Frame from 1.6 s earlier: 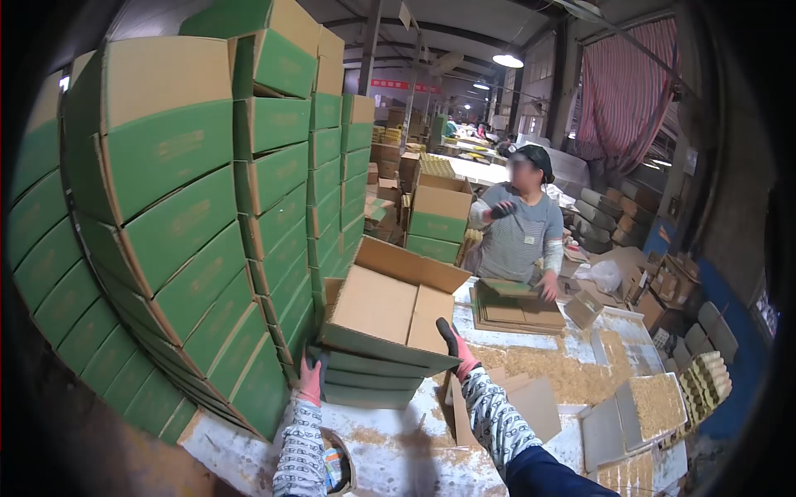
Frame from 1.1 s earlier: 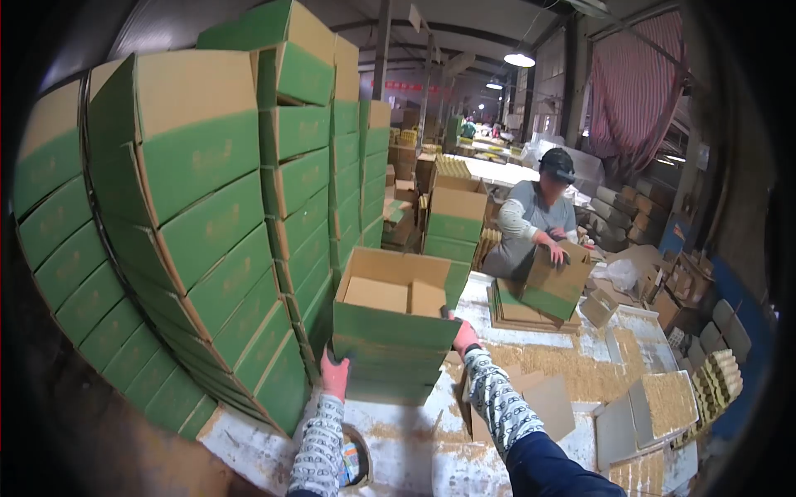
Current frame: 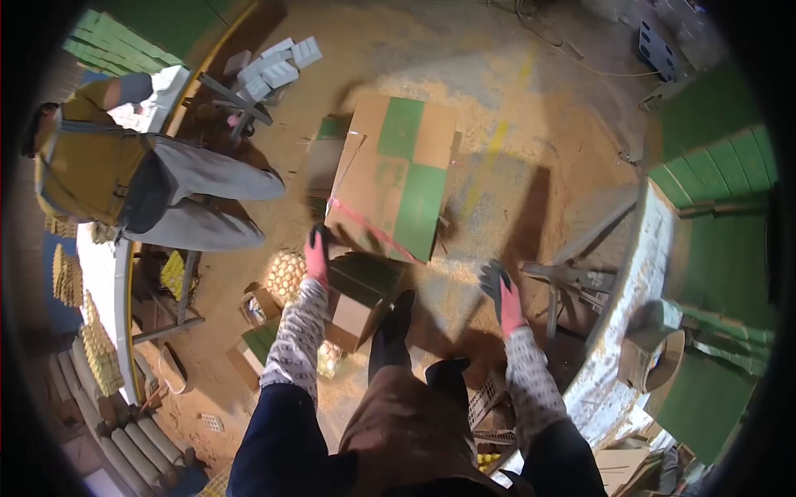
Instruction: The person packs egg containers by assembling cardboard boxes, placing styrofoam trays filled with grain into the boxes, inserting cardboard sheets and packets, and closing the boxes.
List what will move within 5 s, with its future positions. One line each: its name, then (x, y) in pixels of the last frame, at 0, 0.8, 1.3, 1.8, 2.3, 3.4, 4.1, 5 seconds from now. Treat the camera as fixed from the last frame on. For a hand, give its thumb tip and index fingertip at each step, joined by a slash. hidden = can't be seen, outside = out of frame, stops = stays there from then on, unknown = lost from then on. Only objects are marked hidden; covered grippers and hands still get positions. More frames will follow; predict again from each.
bundle of flattened cardboard boxes: (392, 176) (422, 220) (555, 433) outside outside stops
green and brown cardboard box: hidden hidden hidden (551, 493) outside outside outside outside
left hand: (319, 228)/(320, 220) (363, 260)/(376, 262) (468, 447)/(471, 445) outside outside outside outside/(640, 492) (629, 496)/(629, 490)
right hand: (499, 275)/(491, 265) (472, 252)/(472, 253) (568, 467)/(567, 459) outside outside outside outside outside

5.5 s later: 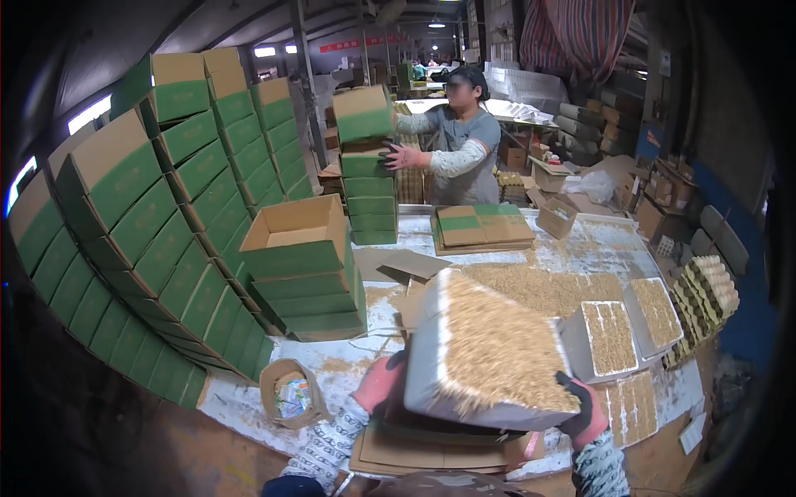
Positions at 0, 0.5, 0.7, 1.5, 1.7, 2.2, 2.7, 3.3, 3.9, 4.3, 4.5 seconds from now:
green and brown cardboard box: (442, 416) (458, 396) (448, 398) (438, 407) (438, 407) (438, 407) (440, 400) (311, 203) (283, 220) stops
green and brown cardboard box: hidden hidden hidden hidden hidden hidden hidden (402, 389) (460, 407) (495, 429) (496, 430)
styrofoam tray of grain: (491, 348) (456, 392) (446, 399) (435, 412) (435, 412) hidden hidden hidden hidden hidden hidden
cardboard sheet: (493, 323) (493, 323) (493, 323) (517, 288) (501, 287) (429, 405) hidden hidden hidden hidden hidden
small printed packet: hidden hidden hidden (293, 399) (332, 361) hidden hidden hidden hidden hidden hidden
left hand: (405, 364)/(403, 359) (418, 400)/(393, 363) (384, 398)/(382, 367) (286, 391)/(277, 385) (339, 373)/(342, 358) (367, 402)/(355, 377) (401, 413)/(391, 393) (247, 276)/(248, 273) (392, 443)/(398, 409) (411, 480)/(426, 439) (429, 481)/(454, 438)
right hand: (543, 414)/(561, 381) (505, 402)/(523, 375) (497, 395)/(513, 377) (559, 304)/(558, 281) (555, 338)/(552, 306) (480, 427)/(460, 410) (492, 400)/(493, 391) (375, 204)/(369, 201) (523, 398)/(549, 384) (598, 389)/(595, 369) (565, 358)/(587, 337)

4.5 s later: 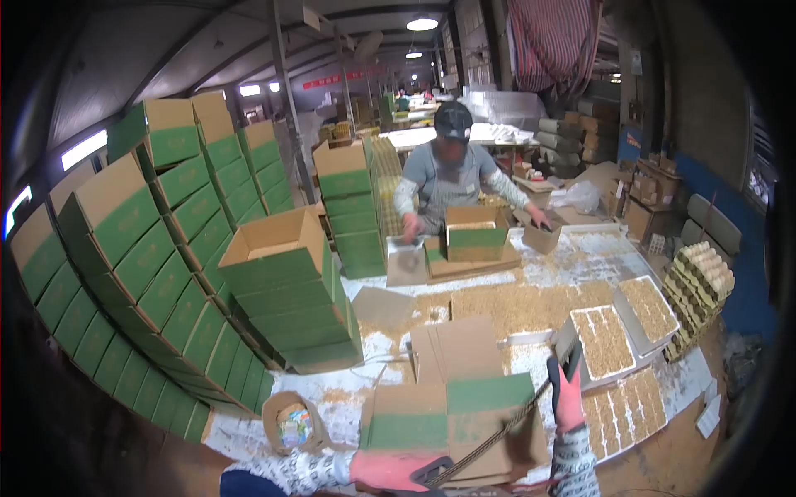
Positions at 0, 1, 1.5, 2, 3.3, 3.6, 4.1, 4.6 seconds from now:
green and brown cardboard box: (491, 441) (464, 428) (451, 415) (453, 412) (456, 428) (456, 428) (456, 428) (440, 422)
styrofoam tray of grain: (602, 342) (602, 342) (602, 342) (555, 343) (465, 439) (465, 439) (465, 439) hidden
cardboard sheet: (468, 349) (468, 349) (468, 349) (468, 349) (475, 346) (500, 325) (443, 399) (442, 422)
left hand: (426, 492)/(448, 451) (416, 437)/(404, 404) (401, 403)/(399, 385) (403, 394)/(404, 385) (298, 416)/(288, 412) (286, 426)/(278, 424) (391, 428)/(385, 406) (408, 444)/(411, 418)
right hand: (552, 365)/(574, 343) (511, 408)/(537, 387) (586, 387)/(607, 384) (580, 387)/(583, 371) (494, 353)/(498, 352) (530, 327)/(536, 319) (479, 434)/(470, 424) (492, 418)/(497, 388)

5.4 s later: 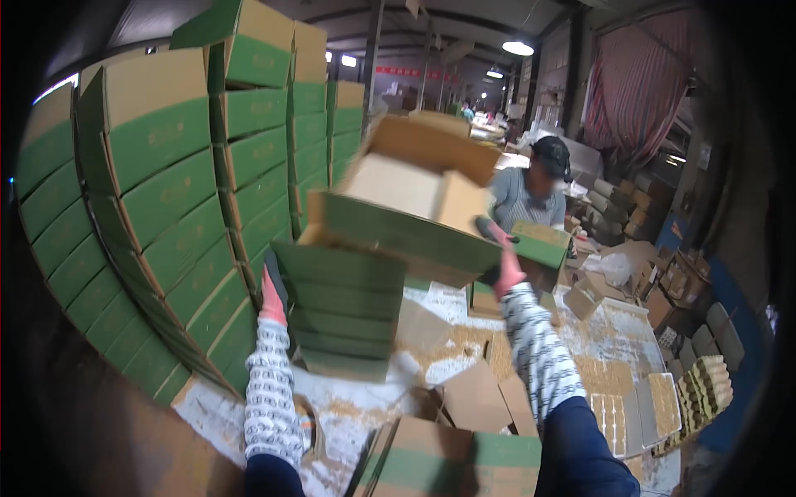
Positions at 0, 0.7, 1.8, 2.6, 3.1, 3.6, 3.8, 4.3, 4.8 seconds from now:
green and brown cardboard box: (410, 205) (341, 204) stops
green and brown cardboard box: (460, 462) (465, 472) (507, 478) (483, 470) (490, 465) (489, 464) (480, 490) (502, 463) (468, 467)
styrofoam tray of grain: (607, 425) (607, 425) (607, 425) (607, 425) (607, 423) (606, 410) (552, 432) (494, 464) (462, 473)
left hand: (265, 268)/(267, 257) outside outside/(452, 451) (434, 456)/(431, 439) (452, 444)/(451, 438) (444, 444)/(446, 437) (451, 441)/(452, 428) (466, 467)/(453, 439) (396, 454)/(387, 435)
right hand: (487, 231)/(474, 228) (544, 490)/(561, 487) (522, 476)/(513, 461) outside/(559, 479) (605, 441)/(609, 460) (606, 457)/(616, 442) (582, 483)/(595, 455) (543, 463)/(557, 450) (562, 383)/(565, 366)

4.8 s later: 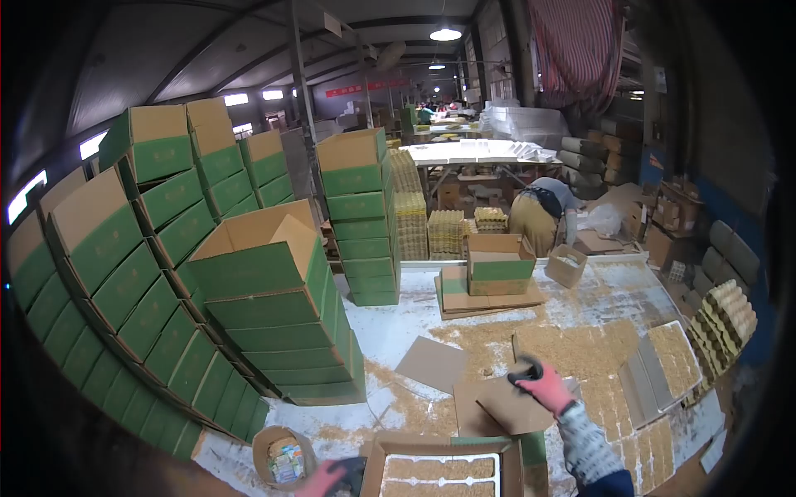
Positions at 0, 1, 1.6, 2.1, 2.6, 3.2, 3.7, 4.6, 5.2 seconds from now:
green and brown cardboard box: (445, 470) (445, 470) (445, 470) (445, 470) (434, 491) (444, 363) (253, 216) (242, 222) (242, 222)
green and brown cardboard box: hidden hidden hidden hidden hidden (436, 485) (436, 485) (461, 473) (520, 494)
cardboard sheet: (516, 404) (570, 397) (581, 424) (451, 479) outside (432, 358) hidden hidden hidden
left hand: (353, 470)/(348, 453) (290, 461)/(279, 454) (290, 453)/(279, 444) (374, 496)/(356, 471) outside/(402, 483) (301, 395)/(308, 381) (210, 287)/(207, 277) outside/(419, 471) outside/(422, 480)
right hand: (516, 379)/(523, 357) (583, 397)/(592, 382) (591, 433)/(611, 414) outside (504, 470)/(517, 444) (513, 398)/(514, 371) (329, 214)/(333, 202) outside (582, 469)/(614, 438)

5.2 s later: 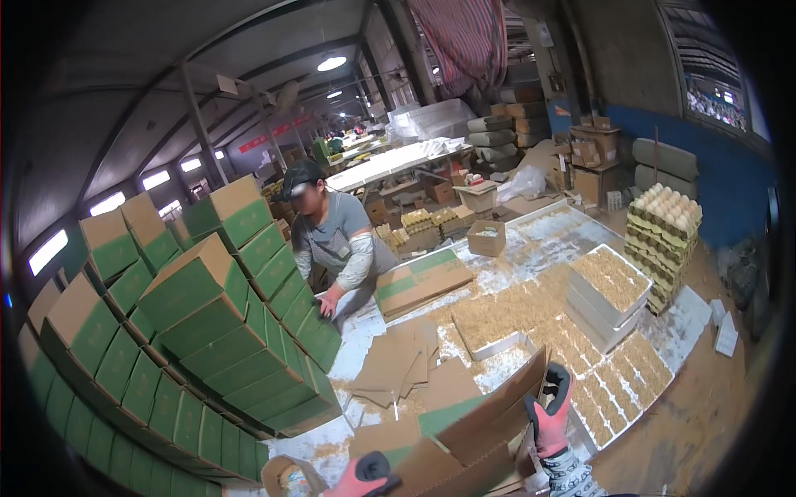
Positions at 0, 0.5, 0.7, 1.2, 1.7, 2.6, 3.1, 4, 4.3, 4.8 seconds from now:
green and brown cardboard box: (466, 441) (419, 442) (423, 462) (411, 443) (433, 446) (433, 475) (418, 447) (392, 472) (392, 472) (421, 467)
styrofoam tray of grain: (597, 410) (597, 410) (597, 410) (597, 410) (599, 401) (404, 436) (434, 453) (396, 476) (396, 476) hidden
cardboard sheet: (450, 385) (450, 385) (450, 385) (450, 385) (450, 385) (450, 385) (450, 385) (463, 352) (374, 434) (427, 467)
small printed packet: hidden hidden hidden hidden hidden hidden hidden (292, 485) (386, 481) hidden
left hand: (396, 477)/(385, 453) (383, 466)/(362, 433) (385, 461)/(362, 432) (359, 452)/(345, 437) (371, 439)/(372, 433) (368, 444)/(370, 436) (375, 460)/(360, 434) (288, 482)/(277, 479) (374, 483)/(376, 469) (385, 495)/(375, 473)
right hand: (518, 405)/(541, 369) (431, 426)/(420, 409) (435, 386)/(440, 358) (503, 469)/(505, 441) (619, 415)/(641, 412) (471, 418)/(466, 401) (473, 441)/(479, 408) (476, 344)/(476, 331) (417, 449)/(397, 443) (476, 438)/(478, 415)

